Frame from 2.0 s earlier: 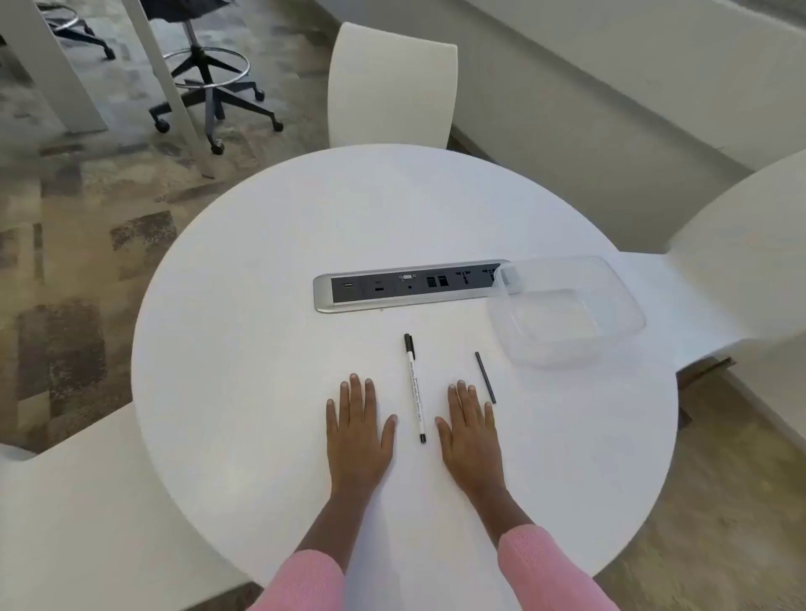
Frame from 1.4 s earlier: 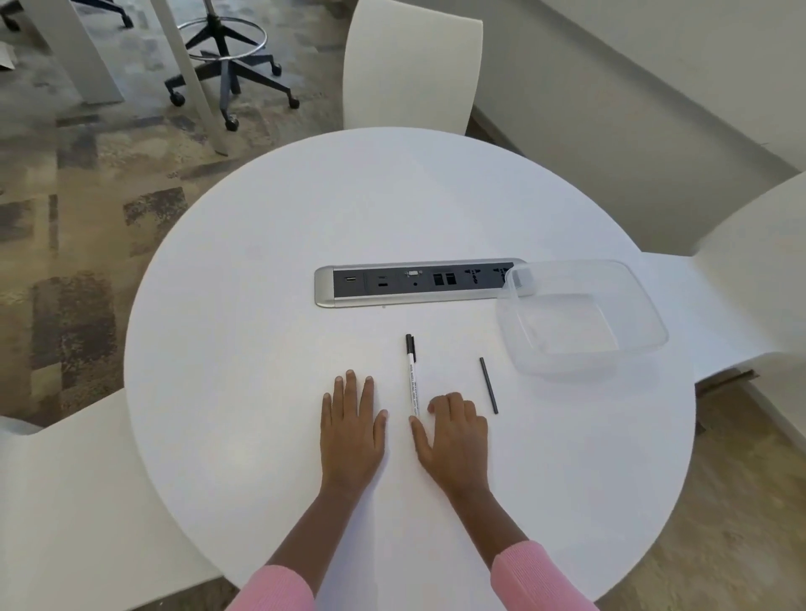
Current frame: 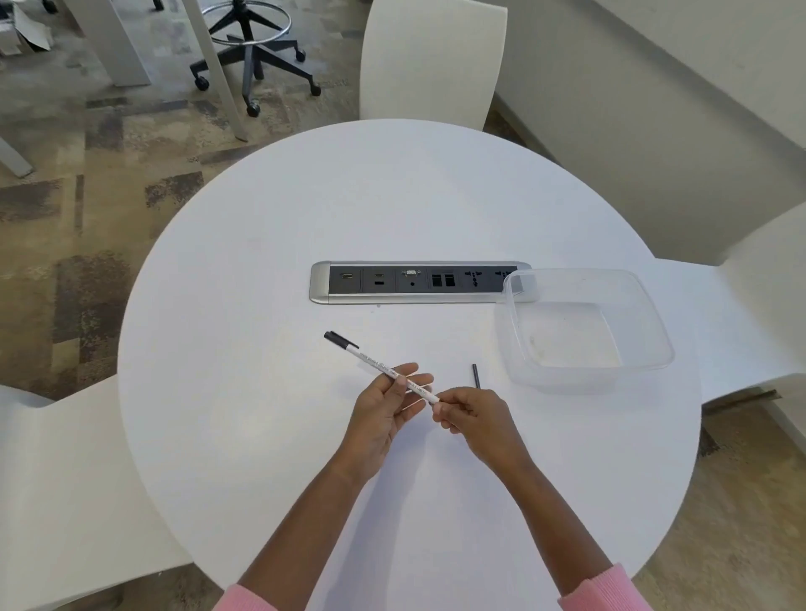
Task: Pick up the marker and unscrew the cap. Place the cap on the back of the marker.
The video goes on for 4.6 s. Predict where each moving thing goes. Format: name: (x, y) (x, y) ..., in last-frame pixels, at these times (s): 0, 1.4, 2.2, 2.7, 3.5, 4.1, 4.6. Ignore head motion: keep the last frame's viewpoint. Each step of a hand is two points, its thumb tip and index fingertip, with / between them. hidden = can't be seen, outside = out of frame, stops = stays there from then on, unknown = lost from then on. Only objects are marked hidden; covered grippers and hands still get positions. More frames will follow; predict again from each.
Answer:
white marker with black cap: (383, 369) (370, 358) stops
left hand: (405, 375)/(421, 367) (408, 361)/(412, 349) (403, 341)/(408, 343) stops
right hand: (437, 405)/(427, 410) (459, 346)/(470, 392) (471, 327)/(456, 384) (456, 352)/(442, 361) (451, 350)/(458, 386) (451, 360)/(444, 374) (452, 360)/(450, 380)

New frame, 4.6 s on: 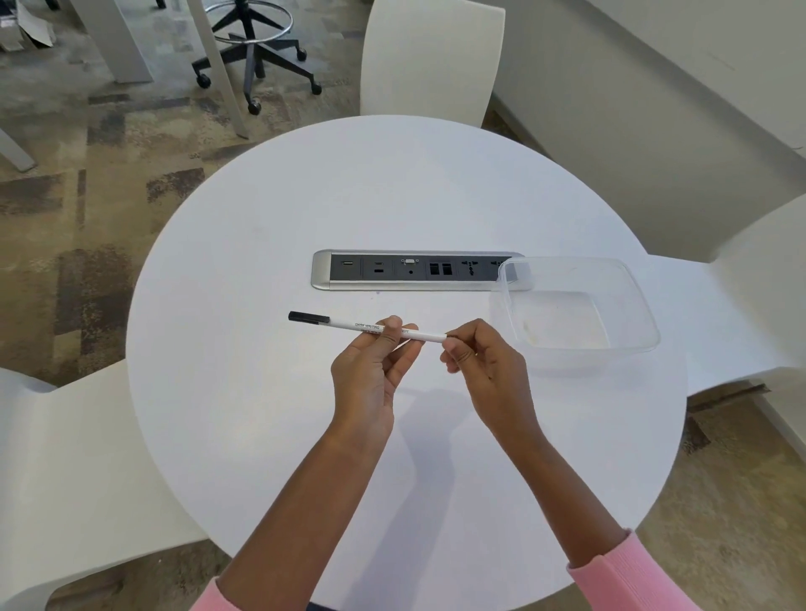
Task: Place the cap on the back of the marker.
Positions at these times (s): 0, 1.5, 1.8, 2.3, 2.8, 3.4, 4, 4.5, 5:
white marker with black cap: (373, 328) (379, 291) (368, 314) (366, 325) (374, 327) (370, 326) (379, 324) (363, 316) (364, 310)
black marker end plug: hidden hidden hidden (455, 339) hidden hidden hidden hidden (449, 309)
left hand: (399, 320)/(404, 322) (417, 316)/(428, 295) (404, 320)/(412, 309) (417, 331)/(424, 324) (419, 321)/(423, 320) (413, 325)/(421, 325) (421, 336)/(422, 317) (405, 314)/(406, 310) (401, 300)/(398, 296)
right hand: (447, 334)/(445, 350) (441, 343)/(430, 365) (442, 342)/(435, 360) (449, 315)/(473, 360) (467, 307)/(467, 357) (445, 341)/(436, 359) (438, 377)/(451, 395) (461, 324)/(443, 330) (440, 316)/(451, 315)

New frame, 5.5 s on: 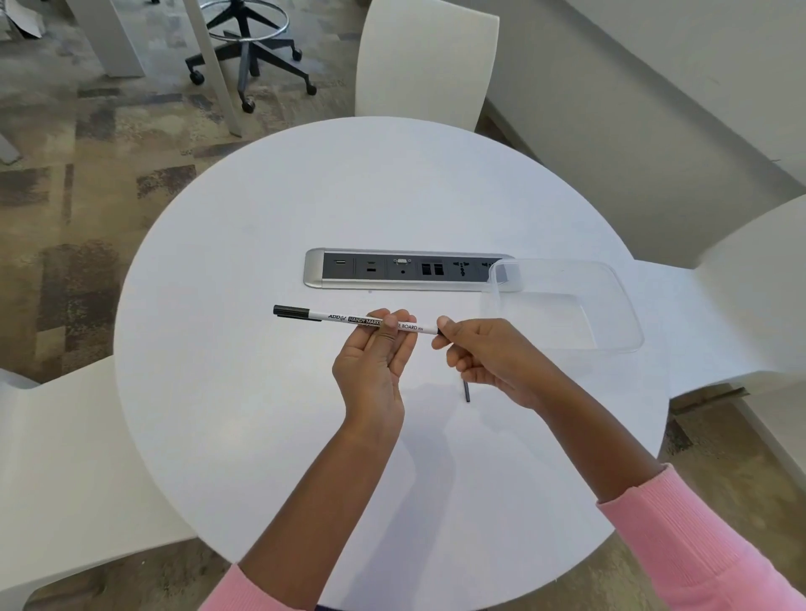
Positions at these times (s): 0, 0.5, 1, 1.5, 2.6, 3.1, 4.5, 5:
white marker with black cap: (360, 321) (355, 328) (370, 336) (366, 335) (366, 333) (366, 328) (359, 334) (352, 330)
black marker end plug: (443, 318) (446, 331) (449, 343) (445, 344) (444, 345) (448, 343) hidden hidden
left hand: (394, 315)/(393, 311) (391, 319)/(390, 316) (402, 330)/(402, 327) (397, 329)/(396, 325) (400, 327)/(399, 324) (398, 324)/(400, 320) (392, 329)/(391, 326) (383, 325)/(384, 322)
right hand: (434, 315)/(432, 348) (431, 320)/(439, 352) (451, 332)/(457, 343) (456, 324)/(434, 355) (441, 325)/(435, 373) (443, 344)/(438, 352) (434, 348)/(431, 350) (427, 355)/(424, 343)

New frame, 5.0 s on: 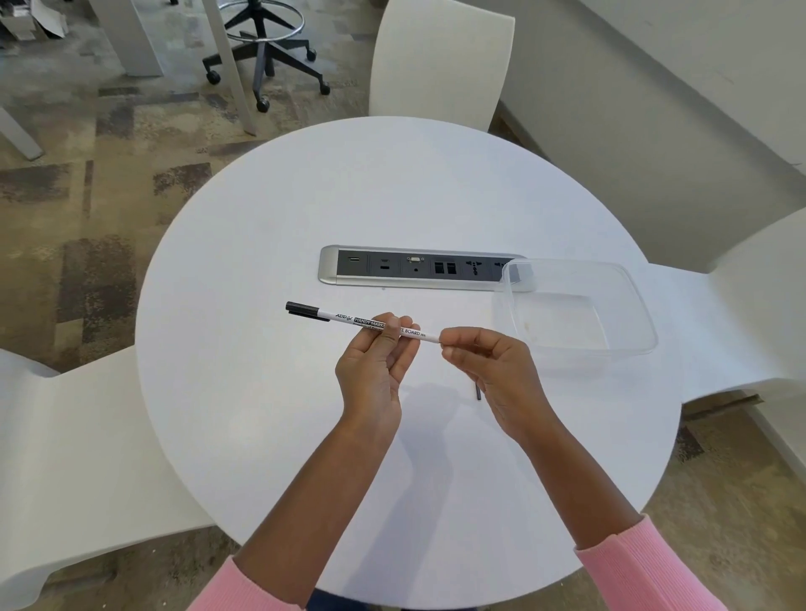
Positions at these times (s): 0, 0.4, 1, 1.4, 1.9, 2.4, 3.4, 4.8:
left hand: (399, 320)/(400, 317) (399, 319)/(398, 316) (416, 317)/(424, 307) (406, 316)/(415, 322) (417, 325)/(421, 331) (420, 326)/(424, 330) (421, 326)/(424, 330) (424, 326)/(430, 330)
right hand: (442, 351)/(440, 338) (440, 346)/(440, 329) (443, 328)/(434, 332) (426, 342)/(428, 353) (438, 358)/(447, 362) (433, 335)/(430, 365) (433, 341)/(429, 376) (438, 343)/(428, 358)

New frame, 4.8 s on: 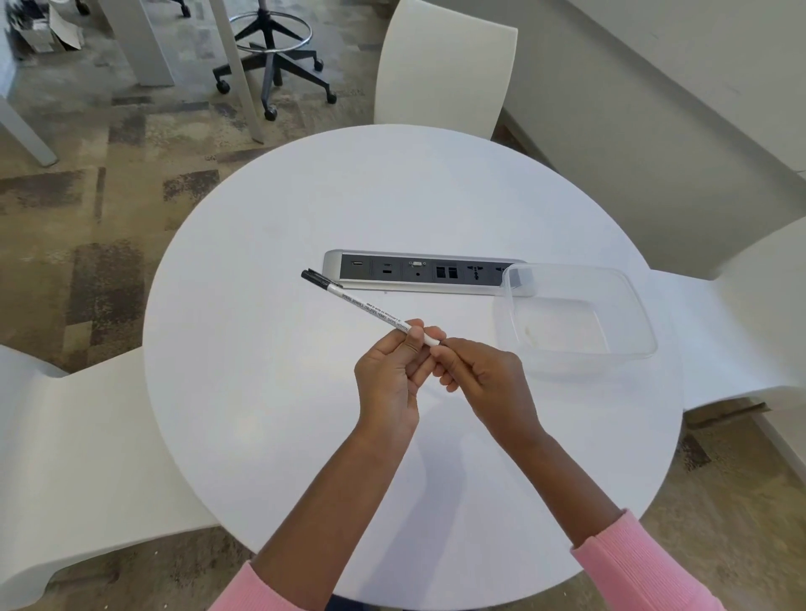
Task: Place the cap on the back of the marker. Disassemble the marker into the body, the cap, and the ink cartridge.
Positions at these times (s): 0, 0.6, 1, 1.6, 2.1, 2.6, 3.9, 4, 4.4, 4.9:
white marker with black cap: (374, 310) (383, 305) (379, 313) (326, 303) (344, 324) (351, 329) (458, 380) (453, 375) (444, 376) (478, 378)
black marker end plug: hidden hidden hidden (449, 360) (450, 379) (448, 379) (437, 372) stops
left hand: (423, 328)/(430, 331) (410, 318)/(423, 305) (412, 324)/(415, 324) (360, 306)/(361, 309) (376, 328)/(378, 330) (381, 336)/(383, 337) (379, 391)/(370, 357) (379, 393)/(370, 359) (376, 397)/(370, 373) (376, 395)/(370, 371)
right hand: (437, 344)/(427, 359) (437, 344)/(429, 370) (434, 354)/(429, 371) (458, 367)/(455, 373) (457, 383)/(456, 385) (455, 389)/(457, 382) (442, 378)/(437, 381) (439, 373)/(432, 375) (431, 375)/(428, 379) (478, 366)/(461, 372)

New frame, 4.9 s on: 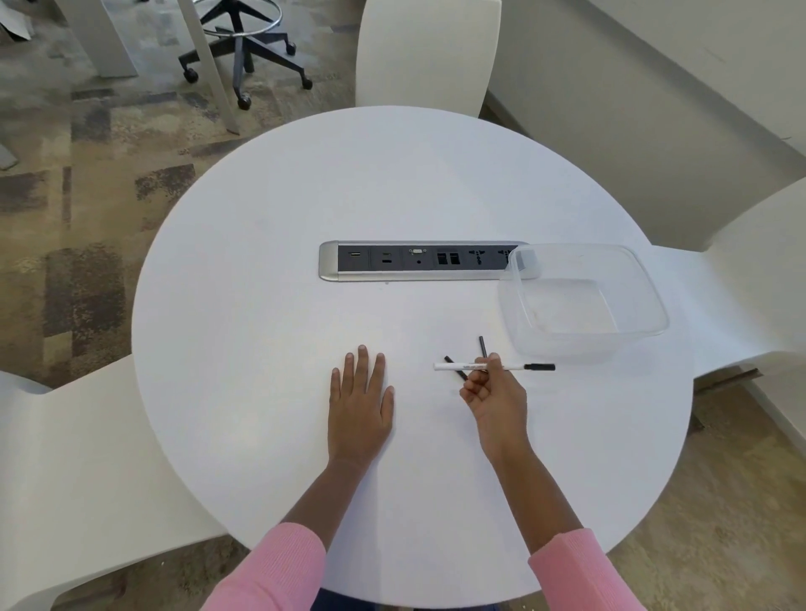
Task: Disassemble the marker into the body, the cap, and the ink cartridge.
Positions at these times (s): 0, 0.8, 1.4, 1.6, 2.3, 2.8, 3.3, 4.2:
white marker with black cap: (494, 367) (472, 345) (465, 351) (472, 354) (467, 370) (479, 366) (492, 359) (462, 346)
left hand: (386, 391)/(377, 366) (357, 347)/(409, 336) (394, 362)/(391, 332) (393, 379)/(381, 345) stops
right hand: (492, 354)/(476, 362) (446, 343)/(435, 344) (454, 351)/(451, 352) (455, 353)/(447, 356) (454, 371)/(450, 369) (464, 366)/(456, 364) (472, 359)/(464, 362) (455, 362)/(461, 353)

